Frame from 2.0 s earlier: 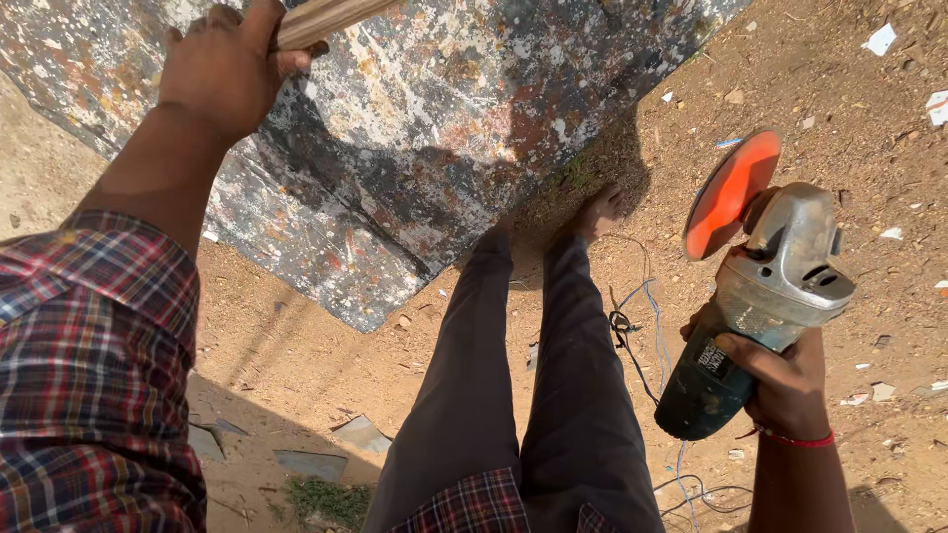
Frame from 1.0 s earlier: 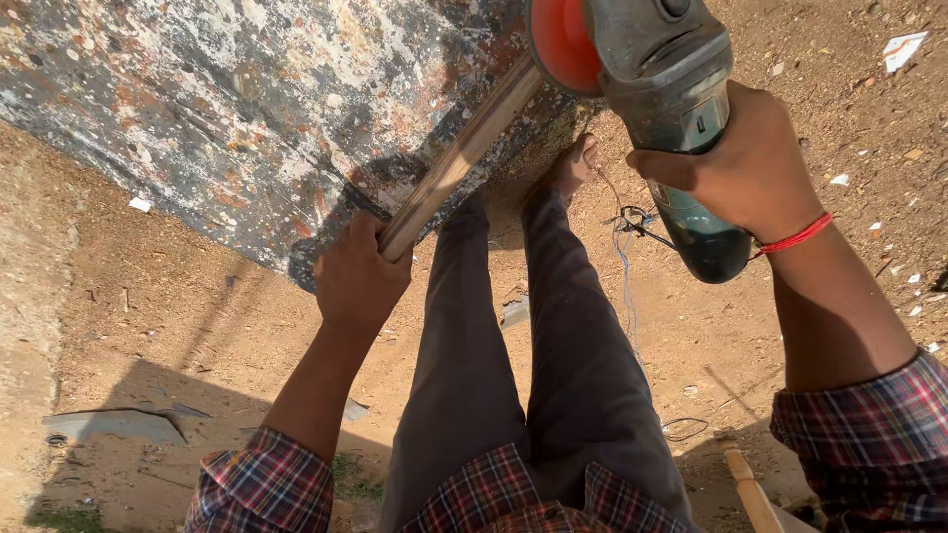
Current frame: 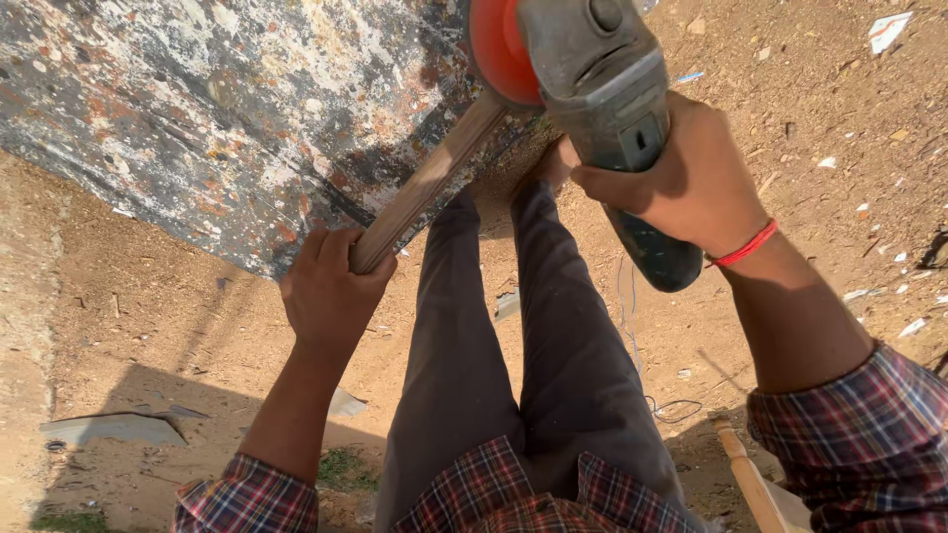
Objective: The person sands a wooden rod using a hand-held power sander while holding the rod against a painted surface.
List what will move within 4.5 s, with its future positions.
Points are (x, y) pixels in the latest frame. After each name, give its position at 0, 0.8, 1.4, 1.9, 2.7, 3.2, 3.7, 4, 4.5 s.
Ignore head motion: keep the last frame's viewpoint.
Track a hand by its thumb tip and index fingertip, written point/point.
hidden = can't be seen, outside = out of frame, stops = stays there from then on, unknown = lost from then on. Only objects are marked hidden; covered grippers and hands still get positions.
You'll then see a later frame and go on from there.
wooden rod: (467, 133) (400, 158) (434, 120) (475, 90) (452, 94) (467, 99) (409, 165) (473, 105) (448, 130)
power sander with orange disc: (607, 104) (540, 155) (587, 92) (729, 87) (692, 94) (718, 92) (558, 158) (740, 96) (607, 145)
left hand: (384, 249)/(356, 236) (373, 232)/(342, 226) (381, 239)/(350, 228) (386, 248)/(361, 233) (395, 221)/(356, 218) (381, 236)/(353, 218) (371, 243)/(344, 228) (377, 248)/(357, 226) (372, 252)/(350, 232)
right hand: (589, 182)/(612, 132) (536, 227)/(566, 164) (576, 170)/(605, 97) (676, 86)/(693, 51) (647, 82)/(658, 36) (679, 148)/(689, 108) (560, 220)/(583, 149) (686, 83)/(705, 39) (594, 211)/(612, 153)

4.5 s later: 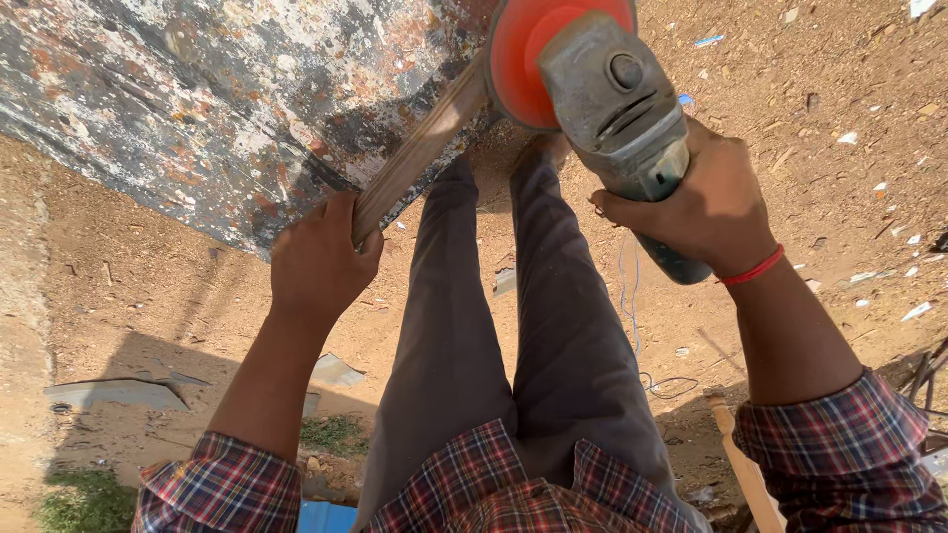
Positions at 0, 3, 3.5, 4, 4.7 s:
wooden rod: (456, 107) (476, 58) (405, 156) (468, 96) (461, 92)
power sander with orange disc: (622, 126) (731, 78) (559, 170) (594, 135) (660, 70)
left hand: (373, 229)/(351, 208) (397, 220)/(363, 220) (394, 228)/(367, 217) (395, 225)/(365, 192) (412, 227)/(374, 213)
right hand: (604, 195)/(627, 135) (652, 141)/(687, 87) (583, 235)/(612, 161) unknown

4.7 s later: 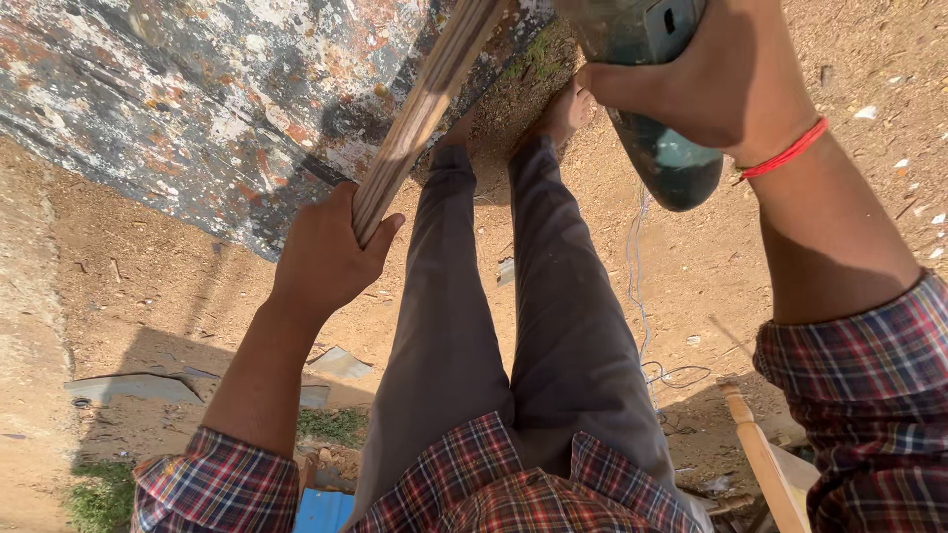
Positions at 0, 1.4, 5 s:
wooden rod: (441, 77) (420, 64) (433, 19)
power sander with orange disc: (644, 44) (650, 30) outside
left hand: (397, 221)/(359, 207) (382, 207)/(345, 190) (394, 207)/(357, 208)
right hand: (588, 118)/(617, 38) (588, 92)/(625, 13) (616, 36)/outside

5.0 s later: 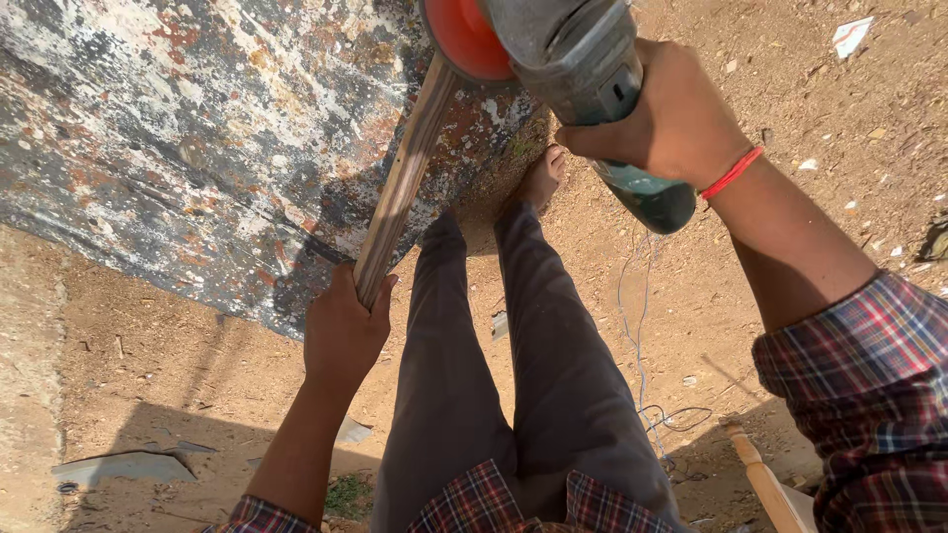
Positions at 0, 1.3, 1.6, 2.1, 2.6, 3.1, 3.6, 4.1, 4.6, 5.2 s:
wooden rod: (424, 126) (459, 104) (444, 144) (460, 102) (462, 115) (403, 206) (417, 165) (444, 150) (433, 177) (405, 198)
power sander with orange disc: (585, 74) (676, 65) (594, 108) (679, 82) (671, 78) (536, 193) (563, 128) (672, 124) (588, 174) (547, 196)
left hand: (395, 282)/(360, 284) (405, 287)/(371, 272) (398, 287)/(366, 289) (385, 287)/(366, 285) (391, 284)/(356, 293) (370, 287)/(338, 284) (353, 293)/(332, 266) (370, 282)/(335, 266) (384, 290)/(355, 274) (363, 281)/(335, 267)
right hand: (574, 146)/(587, 66) (626, 65)/(625, 29) (585, 185)/(598, 131) (646, 59)/(658, 26) (634, 117)/(655, 63) (544, 265)/(567, 203) (549, 191)/(573, 122) (641, 135)/(653, 89) (578, 245)/(587, 184) (545, 256)/(560, 188)

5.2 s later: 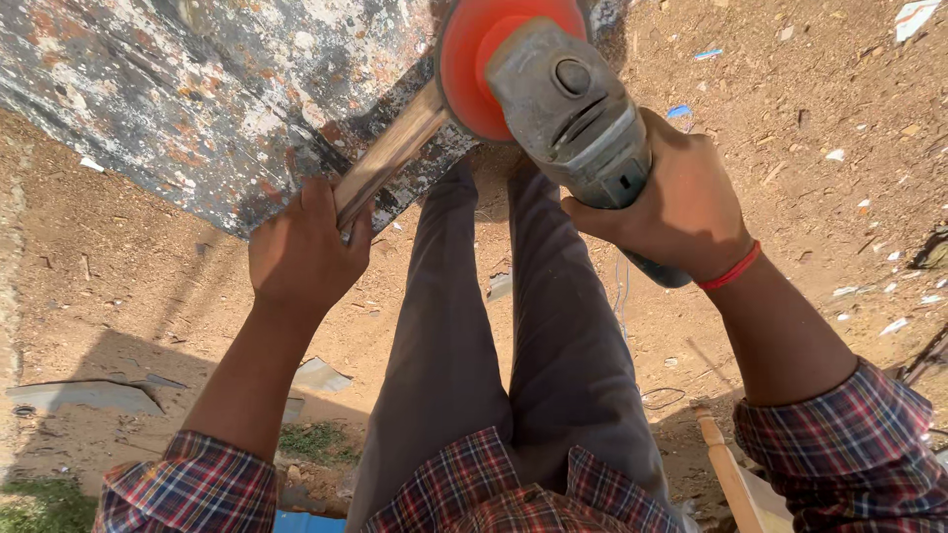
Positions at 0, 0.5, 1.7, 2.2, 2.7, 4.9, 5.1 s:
wooden rod: (418, 123) (449, 67) (448, 37) (409, 95) (455, 33) (382, 2) outside
power sander with orange disc: (581, 133) (693, 56) (705, 4) (587, 82) (706, 10) (843, 27) (812, 68)
left hand: (362, 211)/(333, 191) (354, 229)/(325, 197) (365, 225)/(336, 209) (376, 223)/(334, 229) (357, 220)/(321, 214) (365, 198)/(328, 192) (424, 125)/(390, 142)
right hand: (569, 203)/(597, 127) (640, 63)/outside (655, 67)/outside (583, 164)/(610, 79) (662, 27)/outside outside (791, 113)/(780, 95)

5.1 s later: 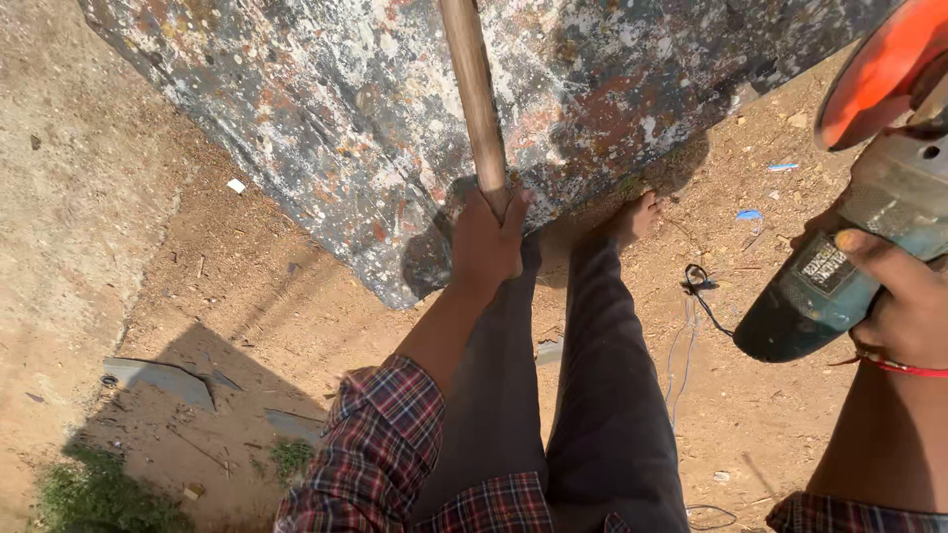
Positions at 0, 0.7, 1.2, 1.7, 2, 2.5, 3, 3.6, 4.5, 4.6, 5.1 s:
wooden rod: (468, 59) outside outside (504, 13) (517, 39) (507, 59) outside outside (513, 72) (537, 86) (533, 171)
power sander with orange disc: (874, 207) (932, 347) (910, 337) (844, 298) (820, 304) (824, 312) (828, 312) (824, 304) (772, 275) (711, 253) (643, 167)
right hand: (853, 241)/(844, 224) (913, 373)/(892, 359) (884, 368)/(873, 350) (815, 340)/(810, 296) (796, 344)/(788, 295) (798, 349)/(796, 293) (799, 340)/(806, 295) (798, 330)/(800, 291) (722, 328)/(735, 287) (672, 322)/(696, 279) (635, 234)/(660, 180)

